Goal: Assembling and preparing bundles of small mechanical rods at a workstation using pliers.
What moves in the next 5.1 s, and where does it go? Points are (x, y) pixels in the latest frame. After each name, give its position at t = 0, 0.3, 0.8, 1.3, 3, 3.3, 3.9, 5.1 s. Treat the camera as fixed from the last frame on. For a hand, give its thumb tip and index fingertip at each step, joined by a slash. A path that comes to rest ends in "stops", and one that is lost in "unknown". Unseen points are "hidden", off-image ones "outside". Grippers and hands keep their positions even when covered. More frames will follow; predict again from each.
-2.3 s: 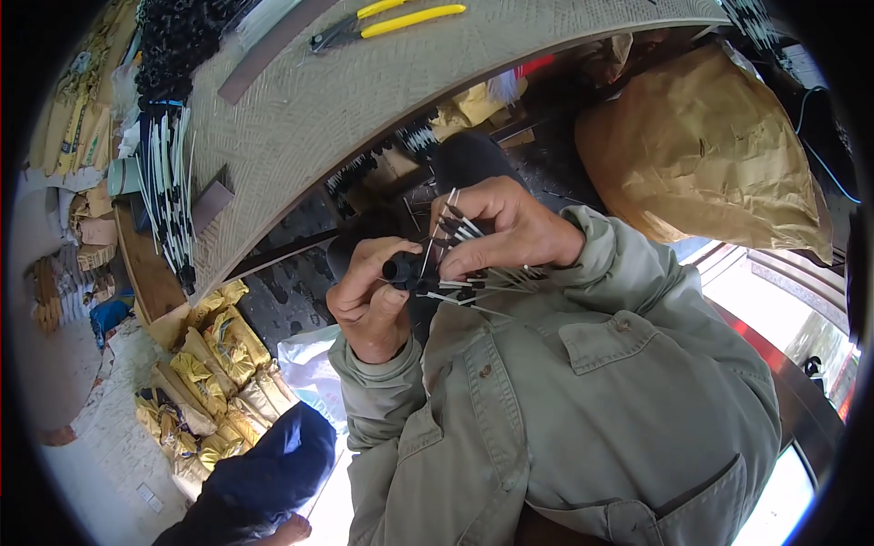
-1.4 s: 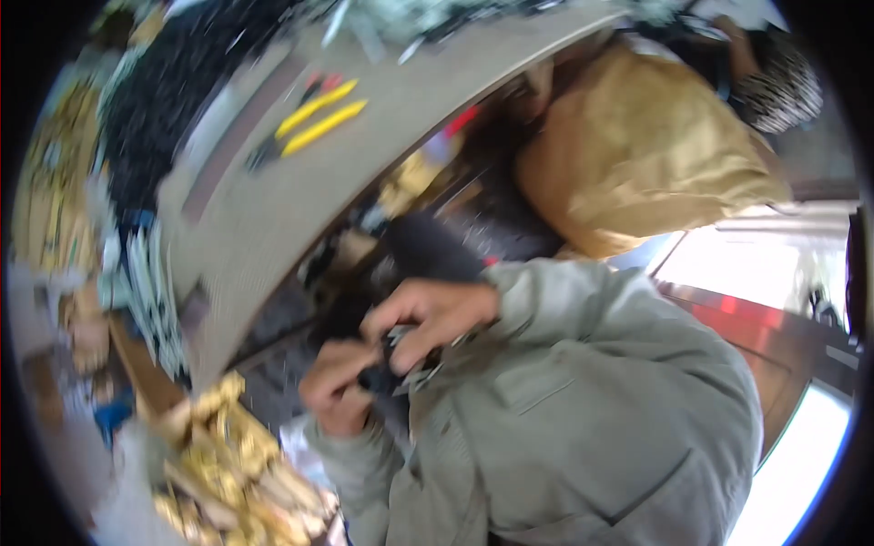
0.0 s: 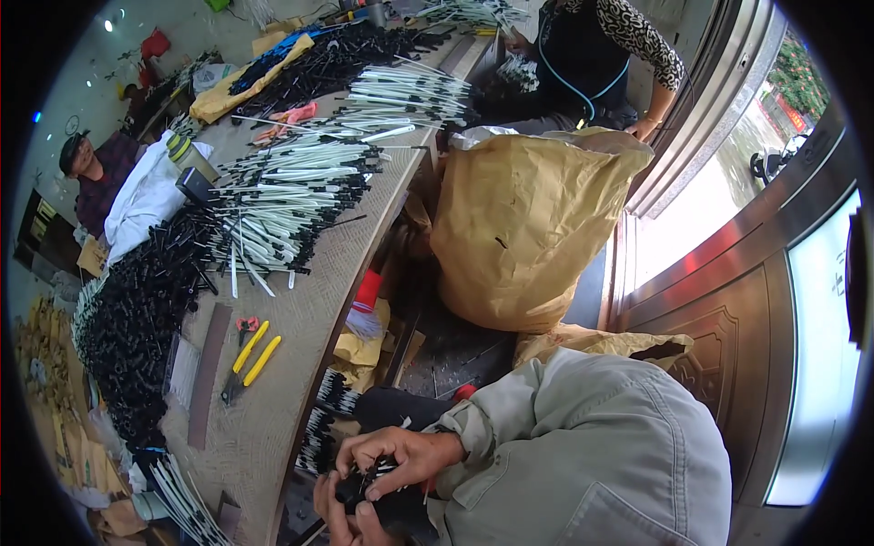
bundle of white rods with black hub: (366, 486) (362, 475) (344, 487) (337, 488) (335, 487) (336, 488) (342, 488) (350, 493)
left hand: (359, 501)/(337, 480) (346, 494)/(333, 475) (327, 500)/(316, 488) (330, 498)/(313, 489) (328, 503)/(311, 491) (326, 504)/(311, 492) (337, 497)/(324, 489) (340, 514)/(323, 497)
right hand: (376, 498)/(383, 476) (365, 493)/(369, 472) (364, 503)/(345, 475) (352, 483)/(342, 473) (369, 492)/(338, 473) (357, 481)/(331, 474) (373, 475)/(335, 472) (359, 492)/(353, 486)

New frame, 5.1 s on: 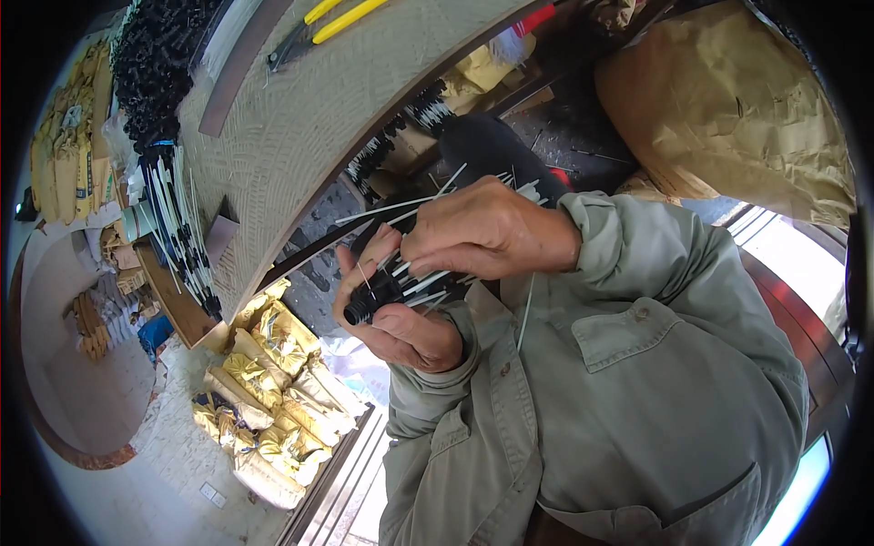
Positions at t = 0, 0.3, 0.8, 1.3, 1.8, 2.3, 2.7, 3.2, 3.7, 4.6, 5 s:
bundle of white rods with black hub: (412, 273) (417, 272) (448, 274) (468, 300) (322, 320) (320, 363) (334, 370) (336, 367) (340, 374) (369, 397) (361, 391)
yellow-handled pliers: (317, 25) (317, 25) (317, 25) (317, 25) (314, 26) (299, 106) (329, 298) (332, 296) (340, 307) (418, 378) (430, 363)
left hand: (382, 314)/(364, 262) (412, 272)/(382, 261) (446, 279)/(415, 279) (469, 319)/(436, 308) (288, 312)/(279, 313) (311, 346)/(296, 343) (347, 350)/(314, 356) (353, 348)/(317, 354) (352, 354)/(321, 363) (423, 421)/(364, 376) (413, 412)/(357, 362)
right hand: (427, 275)/(423, 261) (444, 274)/(434, 261) (514, 168)/(490, 173) (466, 255)/(448, 263) (332, 30)/(340, 1) (330, 136)/(317, 125) (322, 255)/(284, 285) (309, 248)/(278, 285) (317, 263)/(288, 296) (432, 375)/(455, 372) (470, 355)/(431, 339)

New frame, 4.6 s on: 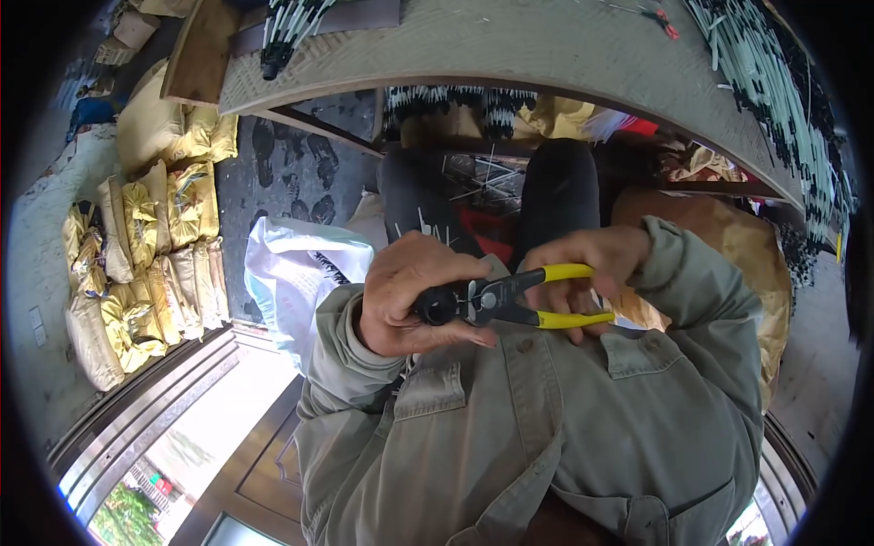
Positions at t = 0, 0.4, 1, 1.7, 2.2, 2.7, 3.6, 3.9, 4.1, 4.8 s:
bundle of white rods with black hub: (437, 293) (441, 280) (440, 265) (445, 261) (455, 261) (456, 260) (427, 251) (463, 249) (504, 239) (399, 207)
yellow-handled pliers: (535, 296) (547, 288) (543, 276) (542, 242) (542, 242) (555, 274) (564, 190) (495, 188) (545, 179) (440, 151)
left hand: (484, 353)/(473, 262) (485, 335)/(487, 241) (478, 339)/(493, 247) (501, 306)/(477, 223) (510, 308)/(482, 225) (501, 315)/(493, 230) (443, 347)/(464, 178) (412, 341)/(397, 174) (355, 297)/(352, 258) (404, 303)/(347, 223)
right hand: (588, 293)/(547, 314) (588, 300)/(552, 268) (594, 297)/(556, 286) (573, 243)/(557, 217) (560, 256)/(555, 227) (596, 304)/(599, 318) (528, 255)/(519, 246) (491, 239)/(474, 210) (528, 221)/(513, 203) (428, 202)/(422, 183)

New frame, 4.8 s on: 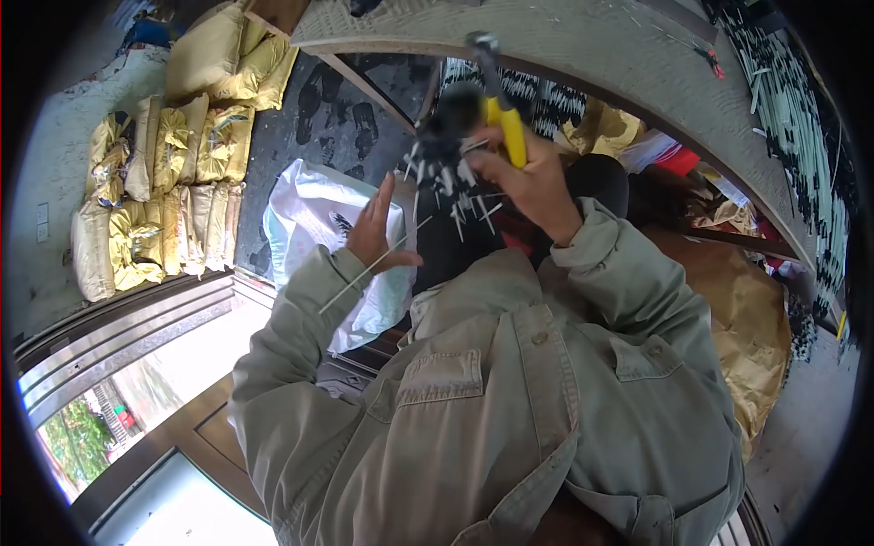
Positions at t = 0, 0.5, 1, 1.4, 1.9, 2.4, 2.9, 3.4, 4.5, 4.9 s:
bundle of white rods with black hub: (448, 157) (436, 223) (413, 235) (419, 227) (420, 238) (423, 228) (421, 214) (432, 225) (440, 216) (434, 221)
yellow-handled pliers: (501, 112) (478, 155) (530, 183) (537, 189) (534, 224) (529, 233) (527, 220) (534, 225) (542, 205) (539, 219)
left hand: (420, 266)/(385, 176) (472, 282)/(440, 136) (454, 231)/(440, 215) (464, 231)/(453, 206) (458, 252)/(450, 206) (458, 299)/(458, 209) (457, 282)/(454, 197) (479, 287)/(470, 201) (491, 247)/(471, 188) (477, 266)/(456, 203)
right hand: (477, 159)/(475, 142) (460, 223)/(459, 203) (547, 170)/(538, 148) (534, 153)/(518, 133) (568, 239)/(578, 217) (562, 274)/(539, 209) (580, 262)/(557, 190) (582, 248)/(565, 203) (583, 221)/(584, 185) (562, 250)/(564, 223)

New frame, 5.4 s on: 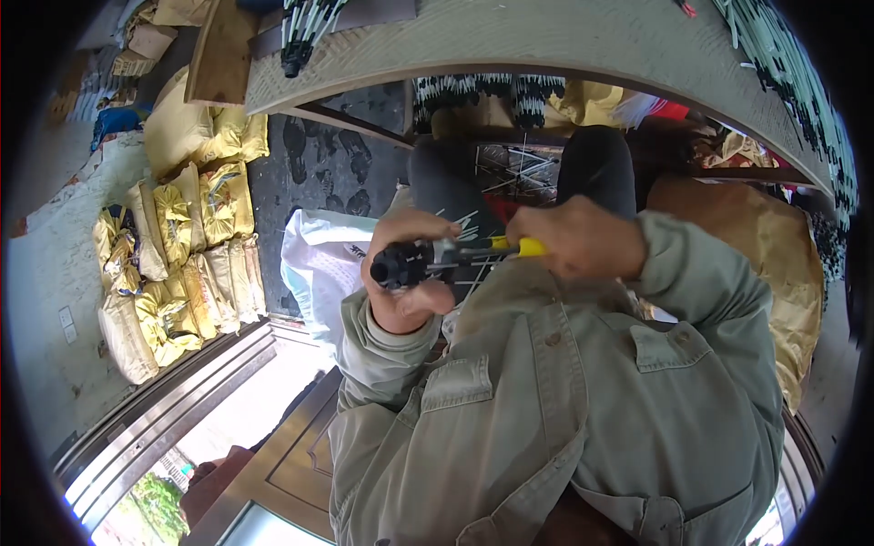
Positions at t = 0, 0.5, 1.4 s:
bundle of white rods with black hub: (417, 259) (444, 260) (346, 249)
yellow-handled pliers: (508, 247) (564, 216) (605, 1)
left hand: (452, 303)/(433, 231) (468, 303)/(461, 224) (222, 295)/(230, 240)
right hand: (526, 259)/(519, 234) (603, 235)/(575, 194) (606, 22)/outside

